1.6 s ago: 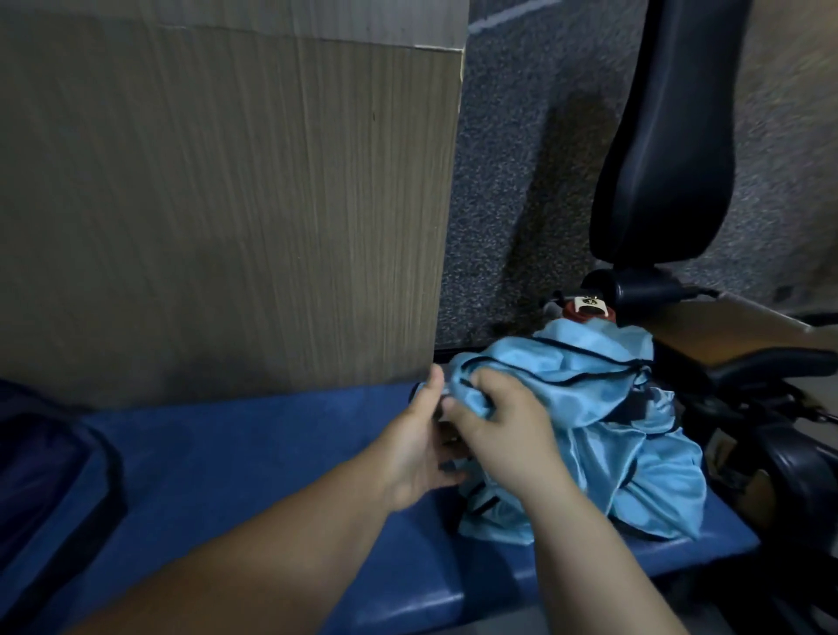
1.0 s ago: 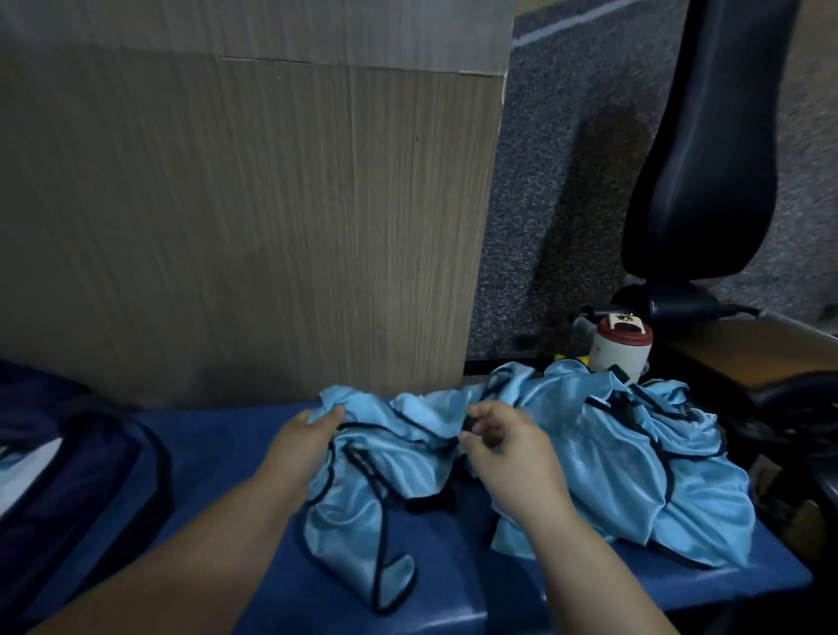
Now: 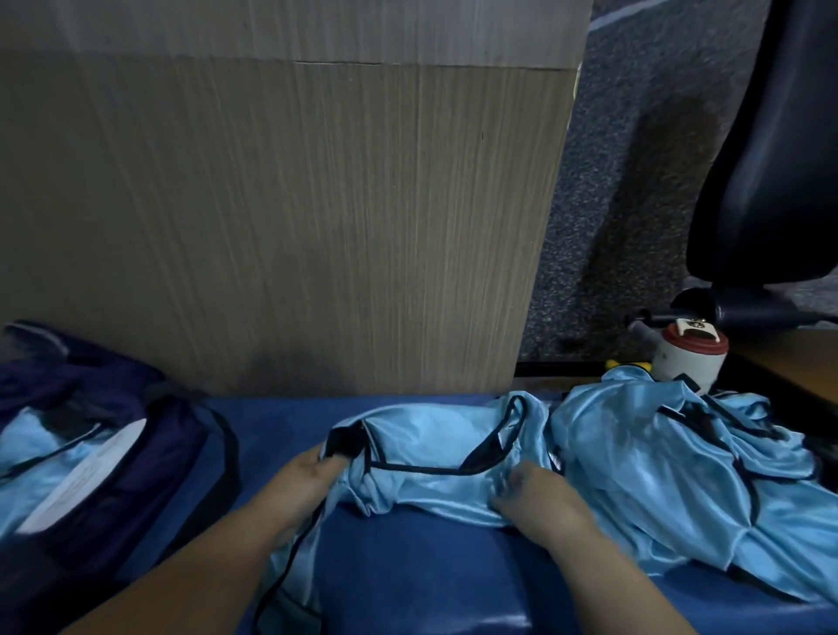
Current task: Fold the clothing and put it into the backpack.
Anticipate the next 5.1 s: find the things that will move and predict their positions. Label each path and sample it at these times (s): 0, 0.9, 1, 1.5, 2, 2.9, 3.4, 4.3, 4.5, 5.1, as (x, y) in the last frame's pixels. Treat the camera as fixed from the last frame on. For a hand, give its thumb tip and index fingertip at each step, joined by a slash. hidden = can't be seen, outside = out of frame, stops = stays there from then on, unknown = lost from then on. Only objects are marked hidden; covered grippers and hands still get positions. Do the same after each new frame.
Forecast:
light blue sports vest with black trim: (412, 465) (388, 477) (389, 482) (398, 483) (402, 494) (414, 496) (419, 502) (413, 514) (418, 504) (381, 457)
left hand: (358, 440)/(364, 445) (354, 454)/(353, 446) (357, 475)/(351, 457) (331, 453)/(339, 457) (357, 373)/(369, 381) (414, 389)/(393, 404) (434, 409)/(425, 435) (416, 387)/(434, 397) (412, 369)/(432, 389) (410, 285)/(363, 242)
right hand: (490, 496)/(507, 490) (526, 473)/(550, 463) (518, 478)/(538, 481) (556, 402)/(532, 402) (487, 411)/(485, 403) (507, 383)/(470, 405) (483, 420)/(474, 422) (438, 473)/(473, 478) (462, 416)/(451, 462) (432, 264)/(422, 301)

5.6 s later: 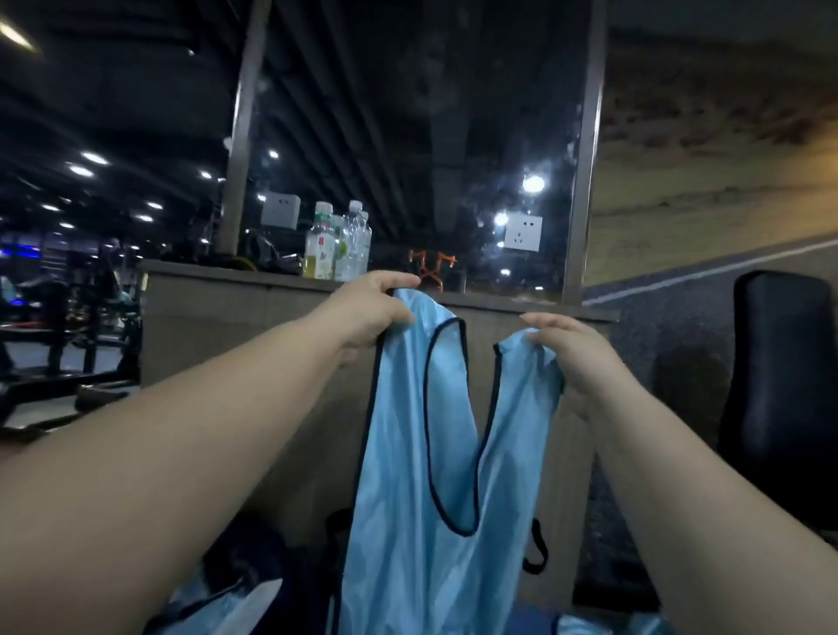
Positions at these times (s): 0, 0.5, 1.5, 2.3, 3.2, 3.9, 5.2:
light blue sports vest with black trim: (439, 537) (410, 493) (404, 514) (405, 485) (391, 512) (405, 504) (393, 484)
left hand: (410, 319)/(422, 286) (297, 259)/(290, 251) (370, 291)/(367, 294) (402, 285)/(406, 303) (327, 306)/(313, 309) (288, 299)/(273, 299) (411, 302)/(412, 306)
right hand: (526, 338)/(514, 324) (575, 297)/(553, 272) (501, 308)/(481, 284) (424, 286)/(416, 293) (487, 279)/(496, 293) (526, 307)/(540, 310) (420, 289)/(415, 271)

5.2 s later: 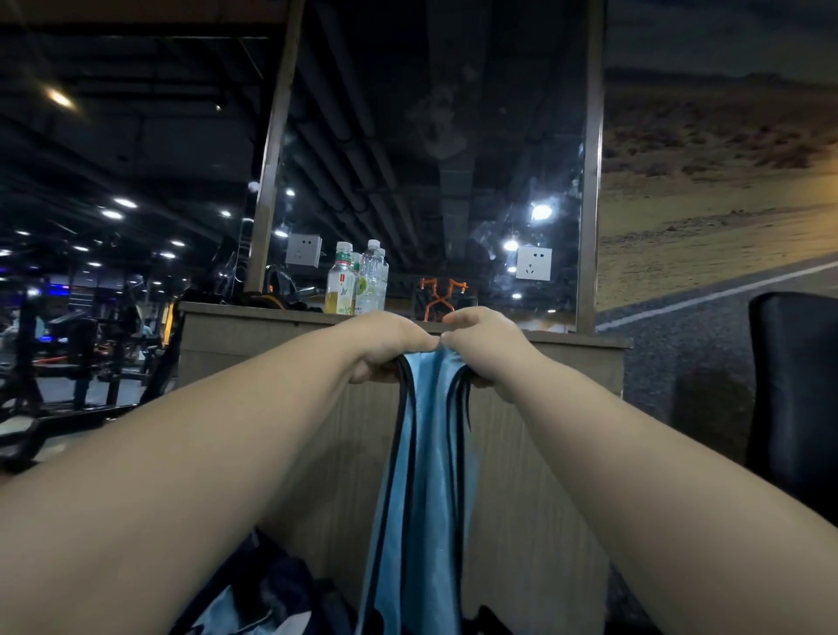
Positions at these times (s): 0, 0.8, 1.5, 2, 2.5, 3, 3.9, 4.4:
light blue sports vest with black trim: (426, 517) (427, 524) (426, 521) (427, 520) (433, 560) (412, 608) (410, 610) (429, 595)
left hand: (436, 344)/(437, 348) (425, 353)/(426, 320) (447, 350)/(418, 315) (430, 399)/(426, 360) (416, 465)/(422, 438) (405, 502)/(409, 473) (433, 472)/(439, 480) (435, 456)/(420, 447)
right hand: (445, 333)/(439, 316) (424, 381)/(413, 329) (431, 338)/(432, 337) (447, 332)/(454, 343) (412, 370)/(433, 379) (428, 443)/(434, 452) (433, 474)/(411, 441) (421, 473)/(418, 456)

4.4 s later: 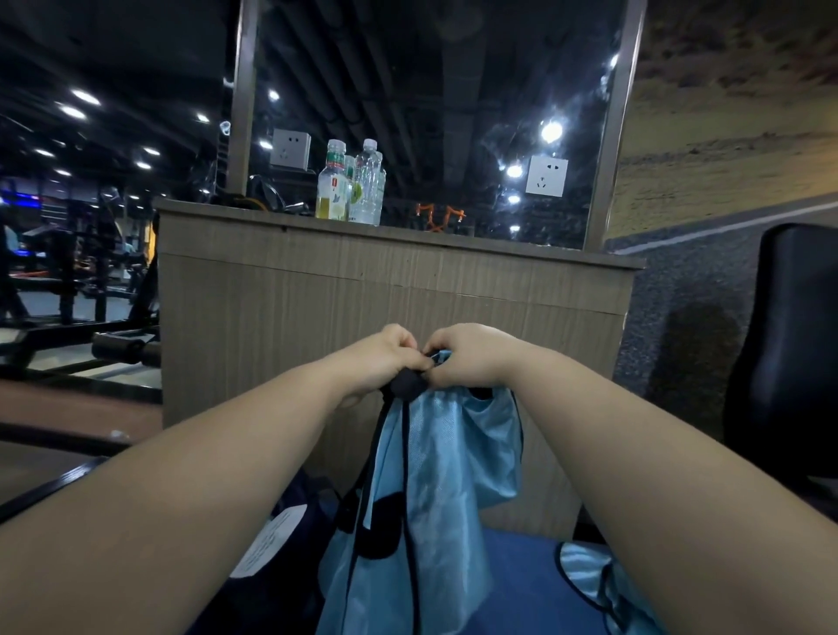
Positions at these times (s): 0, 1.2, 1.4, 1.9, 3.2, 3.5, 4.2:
light blue sports vest with black trim: (426, 491) (420, 488) (421, 491) (412, 504) (454, 488) (444, 524) (384, 594)
left hand: (437, 364)/(421, 355) (411, 405)/(420, 375) (404, 405)/(417, 399) (426, 388)/(437, 383) (375, 460)/(380, 456) (367, 448)/(367, 459) (305, 487)/(301, 484)
right hand: (421, 379)/(419, 364) (420, 355)/(466, 353) (433, 361)/(472, 353) (427, 382)/(407, 358) (478, 408)/(521, 419) (476, 463)/(516, 468) (438, 528)/(453, 508)

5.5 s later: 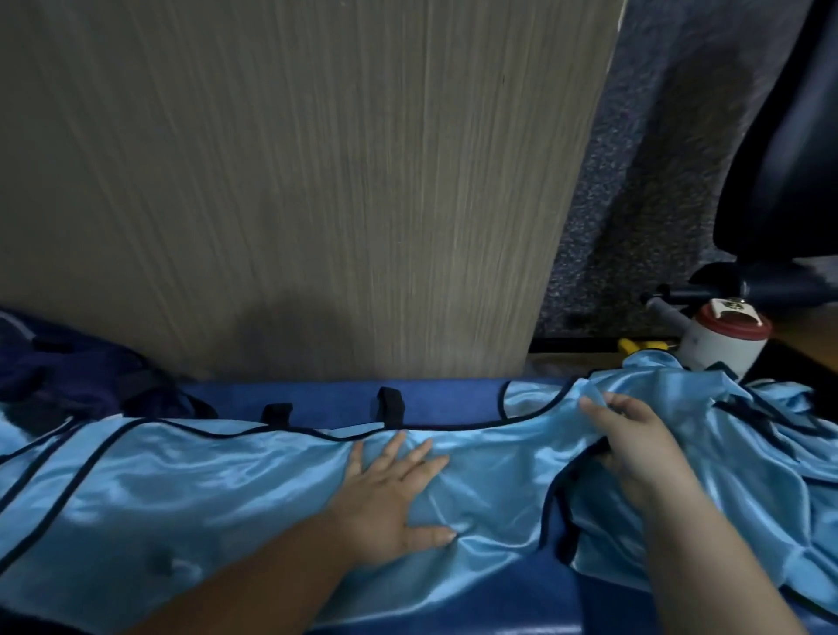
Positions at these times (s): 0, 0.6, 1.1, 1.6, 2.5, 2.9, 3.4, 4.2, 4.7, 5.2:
light blue sports vest with black trim: (314, 504) (314, 499) (267, 503) (263, 514) (263, 508) (248, 525) (272, 523) (422, 505) (394, 512) (348, 518)
left hand: (454, 535)/(447, 449) (452, 570)/(449, 449) (393, 385)/(419, 414) (334, 443)/(340, 420) (321, 460)/(327, 412) (317, 478)/(325, 414) (376, 492)/(377, 448) (452, 473)/(458, 434) (339, 401)/(369, 427) (296, 444)/(304, 448)
right hand: (578, 399)/(579, 404) (584, 377)/(578, 384) (394, 451)/(410, 397) (419, 547)/(434, 496) (469, 525)/(434, 497) (455, 621)/(411, 530) (446, 510)/(465, 524) (542, 415)/(528, 428) (389, 427)/(388, 390) (325, 470)/(324, 414)

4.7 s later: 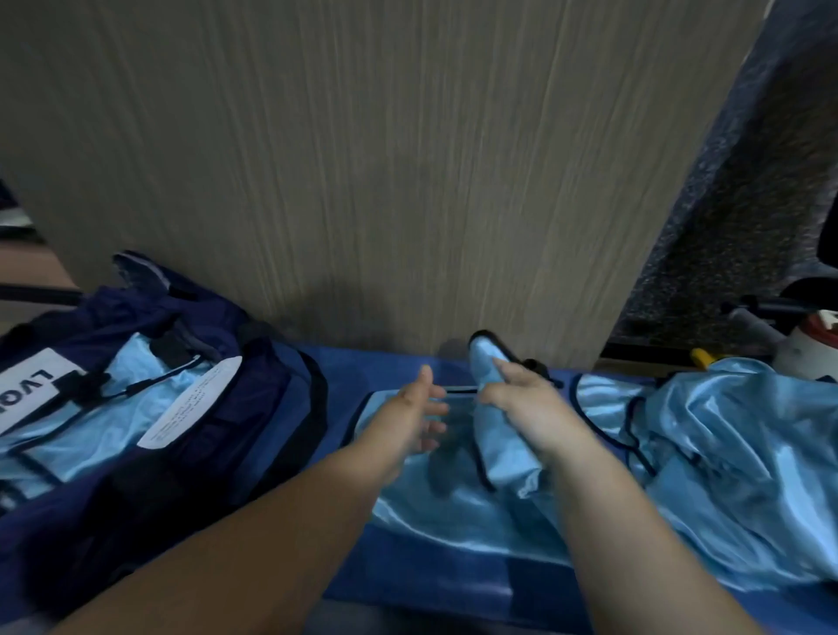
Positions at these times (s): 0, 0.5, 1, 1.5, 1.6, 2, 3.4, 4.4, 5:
light blue sports vest with black trim: (471, 471) (425, 473) (424, 468) (429, 467) (427, 464) (425, 460) (430, 433) (433, 428) (429, 447)
left hand: (425, 366)/(449, 394) (380, 402)/(386, 406) (375, 442)/(412, 414) (389, 423)/(395, 404) (360, 422)/(378, 420) (307, 490)/(365, 481) (368, 428)/(344, 422) (354, 444)/(363, 422) (359, 411)/(365, 415)
right hand: (473, 394)/(470, 361) (408, 426)/(405, 378) (425, 492)/(431, 431) (461, 486)/(452, 446) (498, 472)/(483, 457) (535, 544)/(491, 521) (499, 454)/(515, 452) (508, 477)/(490, 448) (500, 430)/(501, 448)

